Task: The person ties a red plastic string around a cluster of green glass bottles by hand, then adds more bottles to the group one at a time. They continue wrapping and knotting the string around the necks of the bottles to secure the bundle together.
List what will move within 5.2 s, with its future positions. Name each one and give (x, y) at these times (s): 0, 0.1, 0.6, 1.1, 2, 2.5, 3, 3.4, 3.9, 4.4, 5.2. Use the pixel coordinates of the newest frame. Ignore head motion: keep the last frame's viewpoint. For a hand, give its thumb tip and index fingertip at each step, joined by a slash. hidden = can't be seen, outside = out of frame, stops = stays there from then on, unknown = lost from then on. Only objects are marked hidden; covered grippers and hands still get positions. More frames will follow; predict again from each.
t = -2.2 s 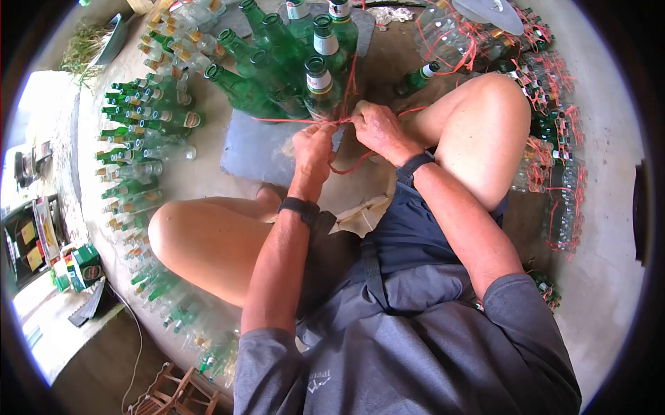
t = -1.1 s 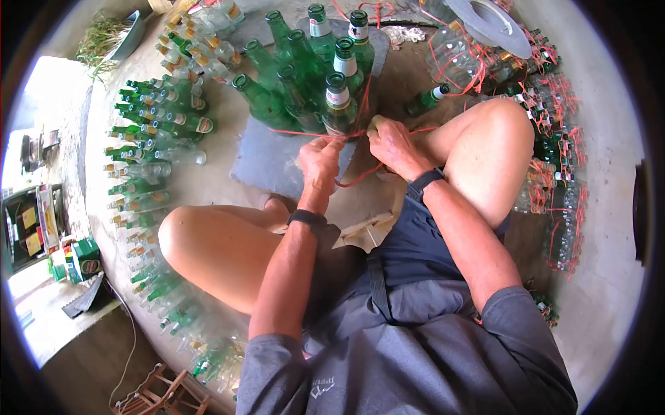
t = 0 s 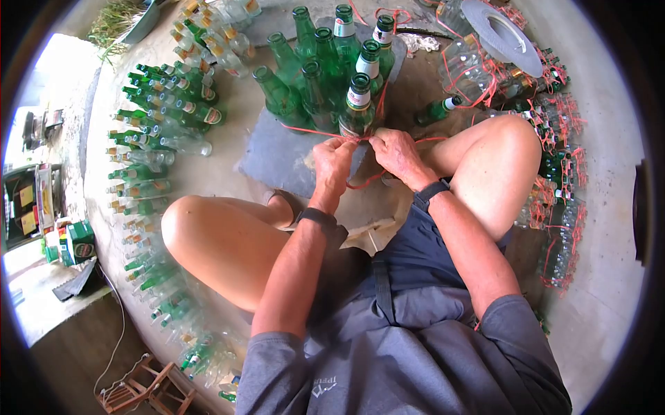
left hand: (354, 139)/(354, 143) (353, 139)/(353, 142) (352, 142)/(353, 144) (362, 146)/(364, 156) (362, 150)/(364, 158) (358, 155)/(360, 165) (355, 147)/(357, 157) (356, 147)/(358, 147) (355, 146)/(357, 141) (362, 143)/(361, 141) (360, 143)/(358, 152)
right hand: (373, 137)/(378, 144) (375, 138)/(378, 144) (375, 141)/(379, 151) (361, 162)/(360, 175) (360, 143)/(357, 146) (362, 144)/(359, 147) (361, 143)/(362, 147) (361, 142)/(364, 148) (363, 145)/(364, 148) (361, 144)/(347, 138) (365, 145)/(361, 153)

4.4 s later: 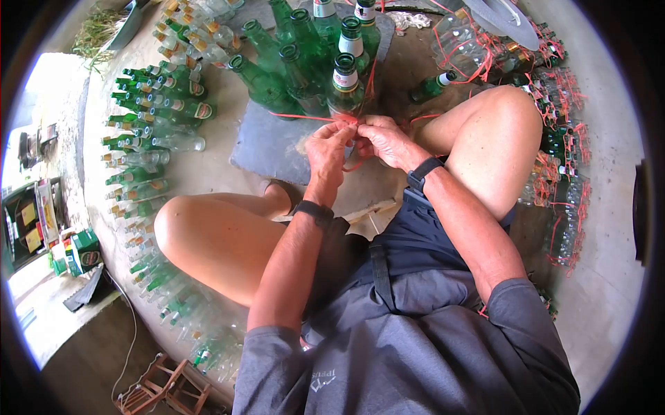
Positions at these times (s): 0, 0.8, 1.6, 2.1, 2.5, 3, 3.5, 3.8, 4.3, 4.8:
right hand: (351, 126)/(337, 120) (356, 126)/(353, 135) (359, 126)/(352, 126) (357, 125)/(352, 127) (358, 123)/(355, 128) (360, 124)/(365, 129) (357, 124)/(355, 128) stops

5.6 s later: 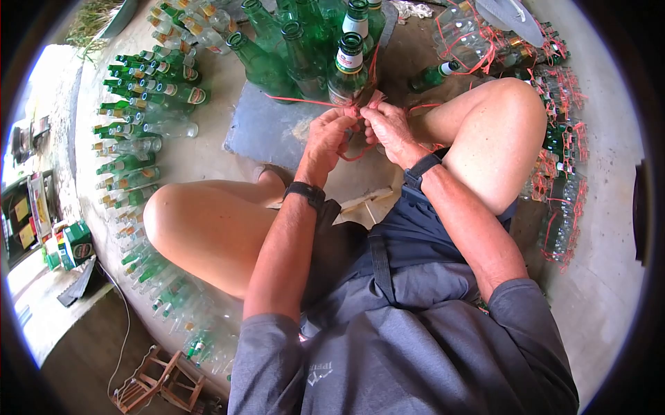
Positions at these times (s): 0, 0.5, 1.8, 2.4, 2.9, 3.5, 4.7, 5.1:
left hand: (356, 115)/(355, 115) (354, 112)/(357, 114) (354, 122)/(358, 123) (346, 115)/(350, 120) (339, 109)/(340, 111) (342, 112)/(345, 118) stops
right hand: (363, 108)/(362, 114) (363, 121)/(362, 129) (357, 110)/(351, 115) (359, 103)/(357, 113) (366, 100)/(366, 102) (358, 99)/(359, 108) (357, 104)/(359, 112) (356, 106)/(359, 114)

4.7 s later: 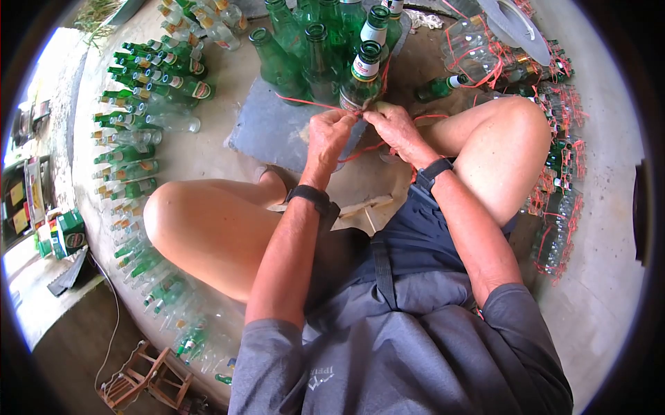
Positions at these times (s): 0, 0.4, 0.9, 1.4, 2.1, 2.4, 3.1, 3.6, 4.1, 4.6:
left hand: (351, 116)/(354, 119) (352, 115)/(355, 120) (355, 122)/(361, 134) (354, 123)/(361, 133) (353, 121)/(353, 119) (355, 125)/(356, 119) (359, 120)/(357, 116) (356, 120)/(356, 120) (357, 120)/(351, 118) (359, 118)/(359, 121)

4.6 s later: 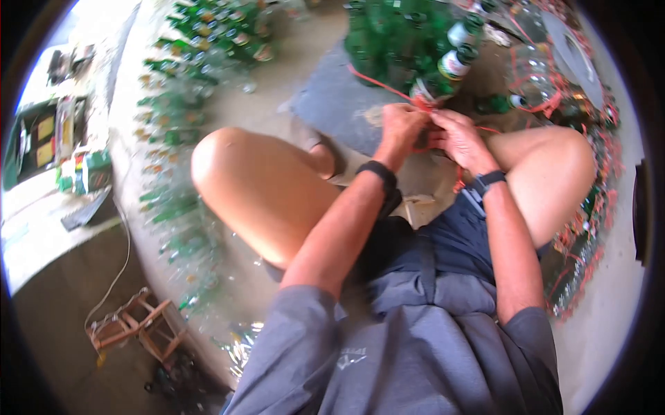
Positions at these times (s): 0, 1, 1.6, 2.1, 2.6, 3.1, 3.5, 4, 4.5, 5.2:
left hand: (428, 112)/(426, 115) (420, 118)/(420, 125) (419, 112)/(414, 124) (418, 114)/(415, 122) (420, 117)/(417, 124) (419, 117)/(417, 121) (419, 117)/(416, 122) (419, 116)/(418, 123) (418, 113)/(414, 120) (423, 158)/(418, 152)
right hand: (434, 113)/(428, 116) (438, 110)/(440, 117) (441, 109)/(442, 113) (420, 115)/(430, 122) (432, 111)/(430, 113) (433, 111)/(433, 116) (441, 111)/(439, 113) (428, 110)/(429, 115) (429, 110)/(431, 114) (421, 118)/(416, 124)

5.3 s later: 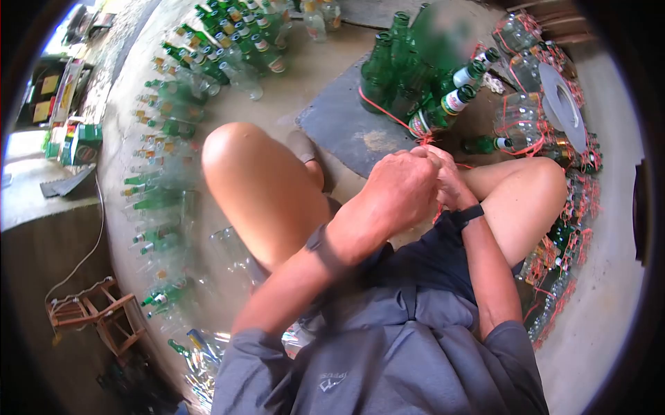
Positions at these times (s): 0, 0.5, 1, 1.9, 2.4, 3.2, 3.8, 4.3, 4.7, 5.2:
left hand: (430, 185)/(426, 176) (338, 217)/(334, 175) (378, 251)/(368, 210) (329, 226)/(334, 192) (254, 223)/(248, 198) (230, 243)/(230, 241) (333, 204)/(334, 190) (386, 138)/(391, 137) (401, 134)/(401, 135) (388, 137)/(391, 134)
right hand: (419, 148)/(414, 152) (418, 147)/(413, 156) (410, 143)/(406, 150) (416, 147)/(411, 155) (417, 149)/(412, 158) (413, 149)/(410, 158) (403, 180)/(408, 173) (430, 191)/(432, 183) (497, 182)/(493, 172) (504, 171)/(503, 165)

